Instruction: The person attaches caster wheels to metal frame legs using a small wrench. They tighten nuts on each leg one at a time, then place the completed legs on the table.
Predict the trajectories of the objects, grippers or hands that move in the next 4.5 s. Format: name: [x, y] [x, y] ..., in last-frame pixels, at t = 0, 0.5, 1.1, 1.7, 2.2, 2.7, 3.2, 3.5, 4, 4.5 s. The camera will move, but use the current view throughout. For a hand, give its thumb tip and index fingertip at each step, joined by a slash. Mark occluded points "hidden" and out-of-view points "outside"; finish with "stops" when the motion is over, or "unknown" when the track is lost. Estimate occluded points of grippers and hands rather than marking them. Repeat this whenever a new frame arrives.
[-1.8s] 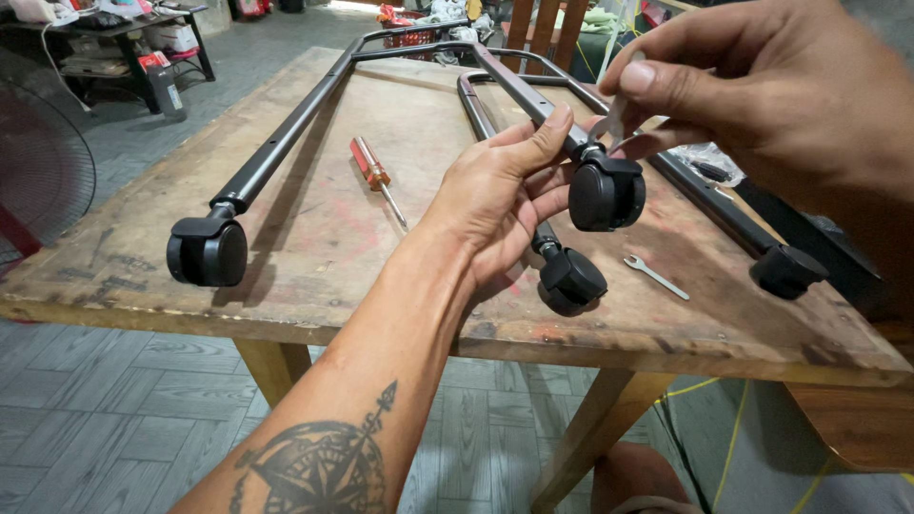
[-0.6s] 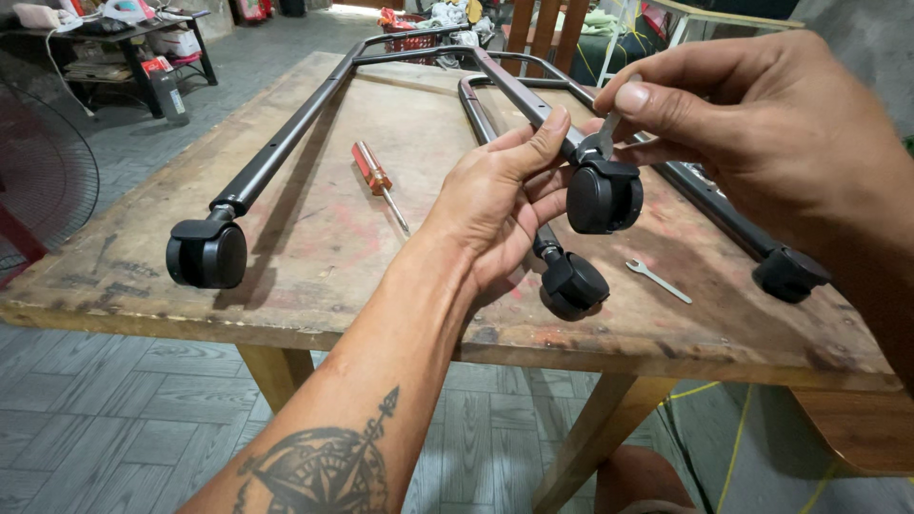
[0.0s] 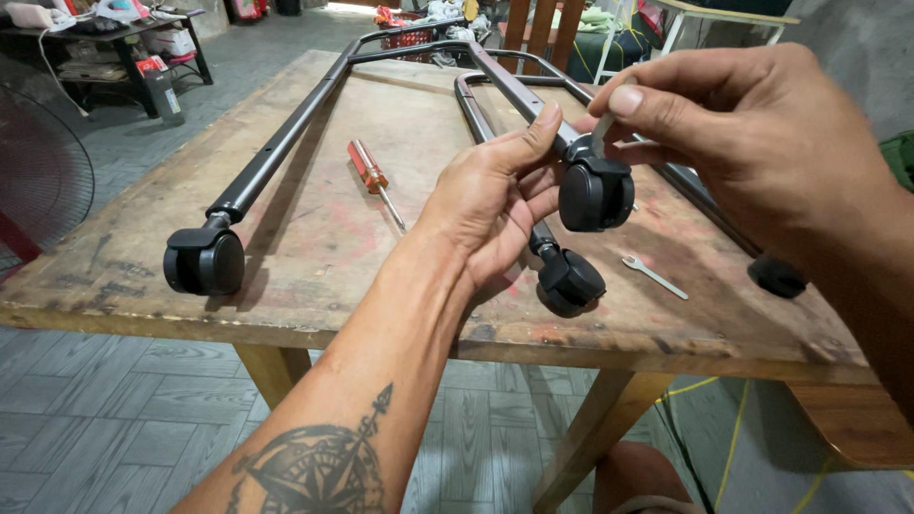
black metal leg frame with caster wheels: [506, 83] [508, 85] [515, 66] [515, 55] [519, 54] [517, 46] [516, 52] [515, 50] [512, 49] [509, 38]
small flat silver wrench: [601, 130] [617, 150] [650, 145] hidden hidden hidden [652, 109] [644, 111] [637, 111] [639, 98]
left hand: [547, 108]/[582, 128] [565, 91]/[568, 149] [573, 93]/[585, 121] [568, 88]/[582, 116] [577, 86]/[586, 128] [581, 71]/[582, 109] [577, 88]/[578, 114] [577, 82]/[578, 111] [572, 77]/[578, 107] [571, 67]/[576, 94]
right hand: [626, 98]/[607, 99] [645, 116]/[629, 120] [692, 133]/[663, 159] [614, 214]/[582, 214] [606, 214]/[577, 203] [682, 186]/[656, 194] [699, 91]/[683, 105] [665, 88]/[661, 110] [667, 90]/[650, 107] [671, 81]/[644, 102]

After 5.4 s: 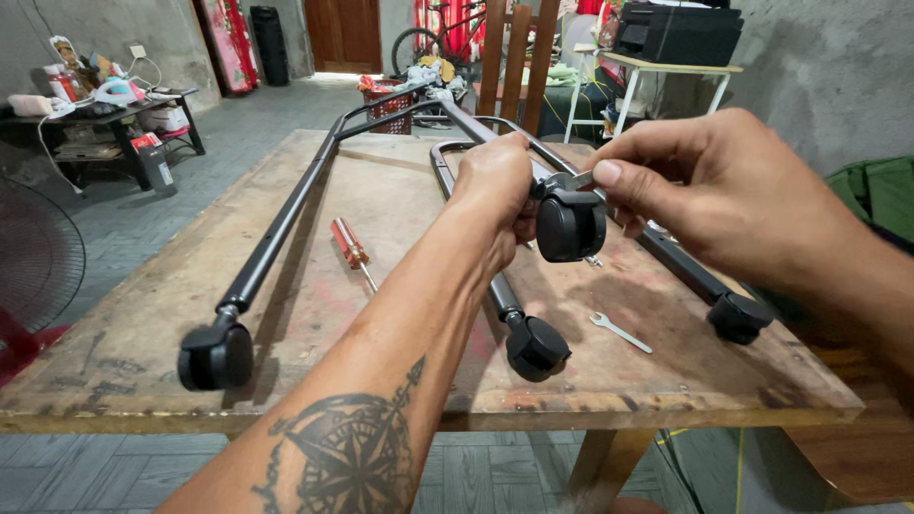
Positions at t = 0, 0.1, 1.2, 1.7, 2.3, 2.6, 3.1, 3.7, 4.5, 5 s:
black metal leg frame with caster wheels: [468, 123] [467, 125] [470, 122] [470, 129] [471, 132] [471, 128] [470, 126] [475, 140] stops
small flat silver wrench: [577, 180] [576, 182] hidden [583, 178] [580, 189] [582, 186] [578, 184] [587, 184] [600, 184] [580, 206]
left hand: [523, 138]/[537, 162] [520, 135]/[535, 160] [523, 145]/[535, 158] [524, 154]/[533, 175] [524, 156]/[535, 179] [523, 153]/[538, 171] [518, 147]/[530, 166] [539, 193]/[536, 195] [523, 165]/[532, 186] [525, 172]/[538, 189]
right hand: [599, 180]/[591, 196] [602, 185]/[589, 198] [618, 228]/[606, 233] [613, 167]/[609, 164] [602, 178]/[604, 181] [610, 181]/[600, 182] [606, 184]/[592, 183] [563, 301]/[553, 311] [640, 186]/[624, 204] [605, 187]/[608, 187]

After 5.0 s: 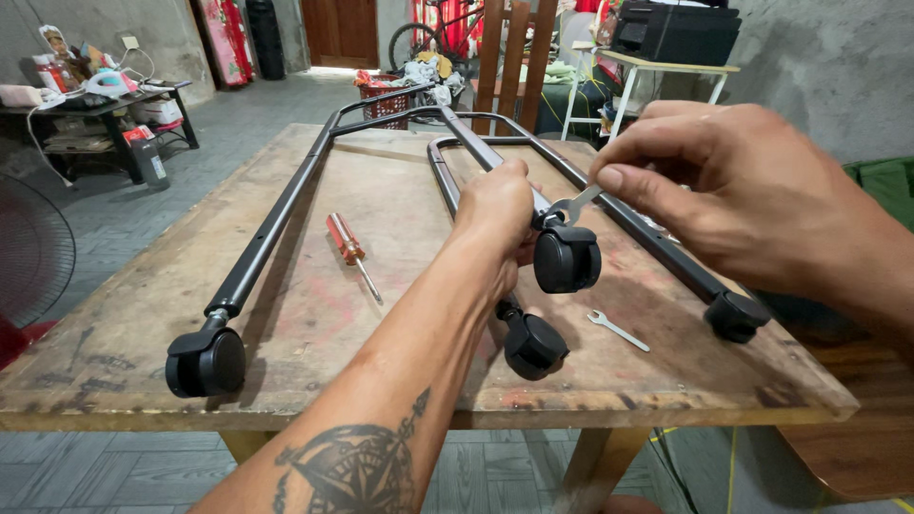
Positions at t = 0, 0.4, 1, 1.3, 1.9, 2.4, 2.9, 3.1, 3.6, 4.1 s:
black metal leg frame with caster wheels: [470, 137] [469, 137] [470, 139] [469, 138] [468, 130] [464, 125] [467, 124] [466, 123] [464, 124] [470, 115]
small flat silver wrench: [578, 203] [574, 198] [560, 203] [570, 187] [575, 189] [575, 178] [578, 180] [577, 180] [575, 186] hidden
left hand: [523, 169]/[536, 186] [521, 170]/[536, 183] [521, 169]/[534, 189] [521, 168]/[534, 188] [520, 152]/[530, 174] [516, 148]/[529, 170] [515, 149]/[526, 169] [517, 148]/[526, 168] [515, 145]/[528, 168] [519, 135]/[535, 157]
right hand: [604, 184]/[607, 184] [598, 178]/[598, 176] [573, 187]/[566, 168] [581, 171]/[577, 149] [610, 171]/[601, 174] [606, 165]/[595, 168] [608, 169]/[596, 168] [607, 170]/[595, 170] [604, 176]/[591, 179] [593, 234]/[579, 250]

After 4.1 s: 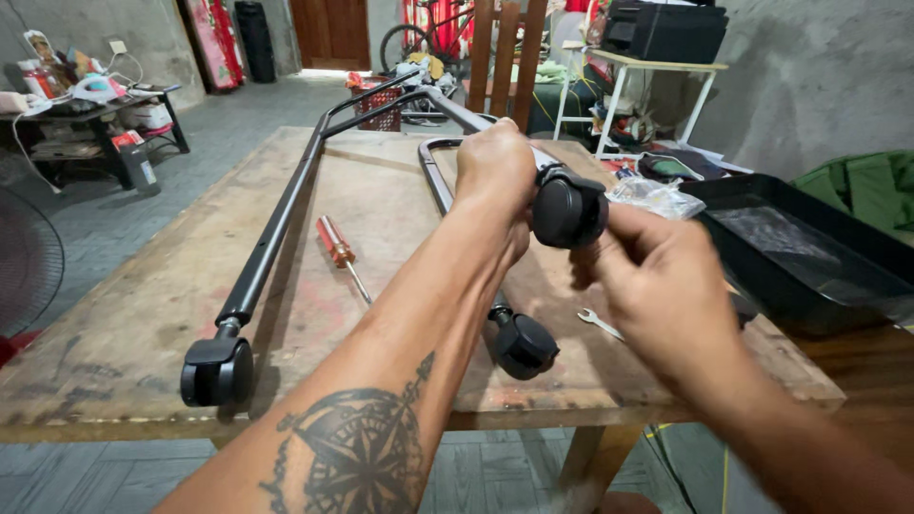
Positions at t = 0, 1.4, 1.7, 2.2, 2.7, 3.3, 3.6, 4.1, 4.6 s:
black metal leg frame with caster wheels: [457, 113] [458, 151] [460, 155] [447, 143] [449, 137] [449, 137] [448, 127] [448, 119] [445, 116]
small flat silver wrench: hidden [571, 199] [547, 208] [539, 213] [547, 208] [551, 209] [554, 205] [561, 181] [558, 179]
left hand: [507, 132]/[523, 154] [434, 127]/[486, 146] [430, 130]/[469, 149] [466, 140]/[484, 147] [484, 151]/[499, 145] [488, 153]/[502, 148] [472, 138]/[487, 135] [471, 130]/[485, 127] [470, 124]/[488, 119]
right hand: [581, 228]/[567, 246] [606, 205]/[599, 198] [576, 202]/[573, 197] [556, 212]/[558, 206] [556, 201]/[564, 205] [563, 206]/[566, 202] [571, 207]/[561, 202] [587, 180]/[579, 174] [581, 178]/[574, 172]

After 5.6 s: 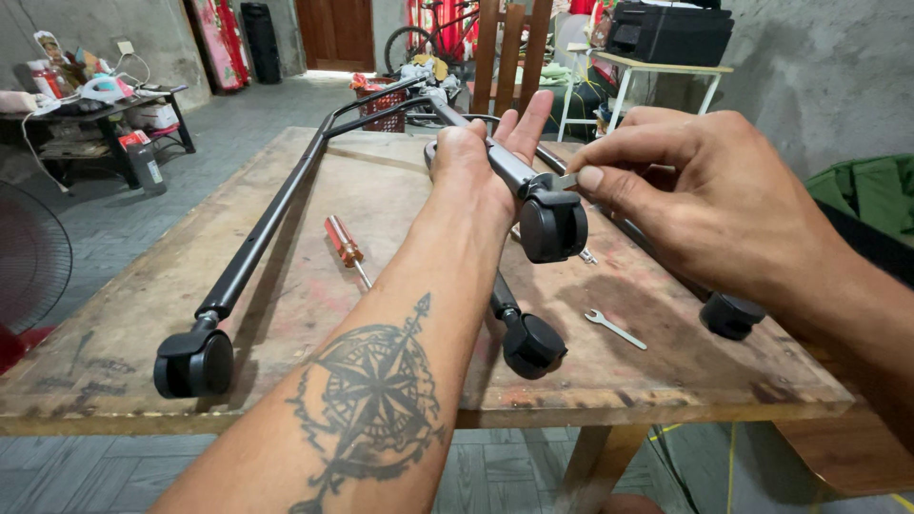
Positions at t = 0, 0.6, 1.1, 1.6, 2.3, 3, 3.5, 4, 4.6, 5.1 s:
black metal leg frame with caster wheels: [450, 114] [451, 115] [450, 123] [452, 114] [452, 110] [449, 111] [436, 142] [442, 141] [436, 138] [433, 134]
small flat silver wrench: [563, 181] [559, 181] [576, 188] [570, 219] [561, 260] [557, 213] [554, 180] [515, 194] [516, 171] [525, 175]
left hand: [473, 121]/[479, 106] [473, 123]/[489, 118] [489, 139]/[485, 142] [491, 123]/[486, 137] [479, 110]/[490, 121] [485, 112]/[480, 128] [469, 157]/[467, 163] [470, 158]/[481, 162] [475, 157]/[476, 160] [477, 148]/[476, 151]
right hand: [585, 181]/[574, 178] [583, 181]/[570, 176] [594, 192]/[576, 183] [576, 263]/[598, 181] [547, 268]/[530, 282] [574, 252]/[554, 241] [589, 169]/[583, 162] [519, 175]/[504, 176] [520, 144]/[507, 146] [525, 147]/[509, 145]

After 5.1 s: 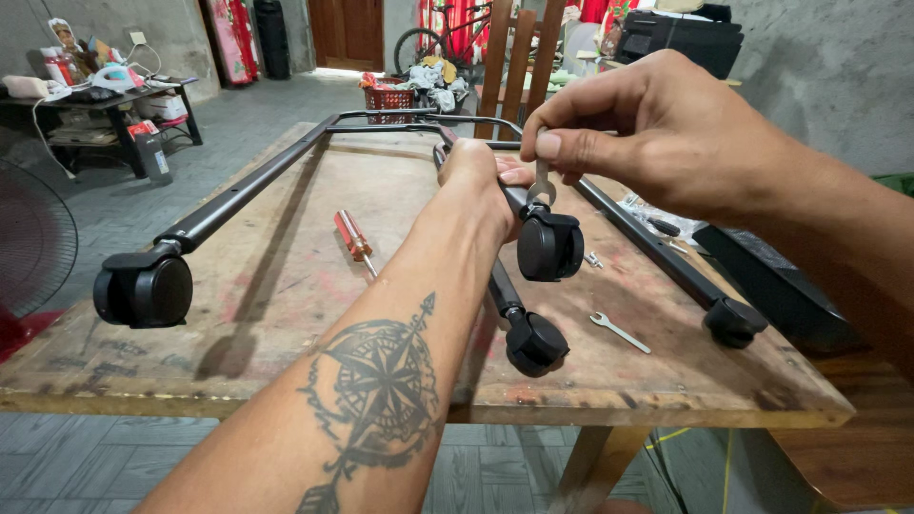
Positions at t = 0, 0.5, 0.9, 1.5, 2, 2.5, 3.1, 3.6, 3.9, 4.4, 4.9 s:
black metal leg frame with caster wheels: [448, 136] [449, 136] [448, 137] [450, 134] [446, 131] [445, 131] [445, 133] [449, 130] [458, 126] [459, 113] [455, 128]
small flat silver wrench: [541, 178] [533, 185] [537, 179] [547, 170] [554, 163] [556, 165] [562, 177] hidden hidden hidden [641, 214]
left hand: [490, 152]/[490, 155] [493, 147]/[502, 148] [492, 151]/[504, 152] [487, 140]/[492, 145] [482, 129]/[490, 136] [484, 124]/[488, 136] [485, 138]/[486, 147] [492, 144]/[491, 151] [491, 134]/[492, 148] [491, 120]/[491, 136] [486, 140]/[487, 153]
right hand: [543, 151]/[527, 148] [531, 161]/[518, 164] [534, 148]/[518, 148] [555, 142]/[539, 141] [580, 132]/[557, 134] [586, 135]/[564, 143] [588, 155]/[569, 171] [568, 253]/[549, 263] [526, 267]/[527, 297] [537, 266]/[520, 262] [650, 171]/[643, 177]

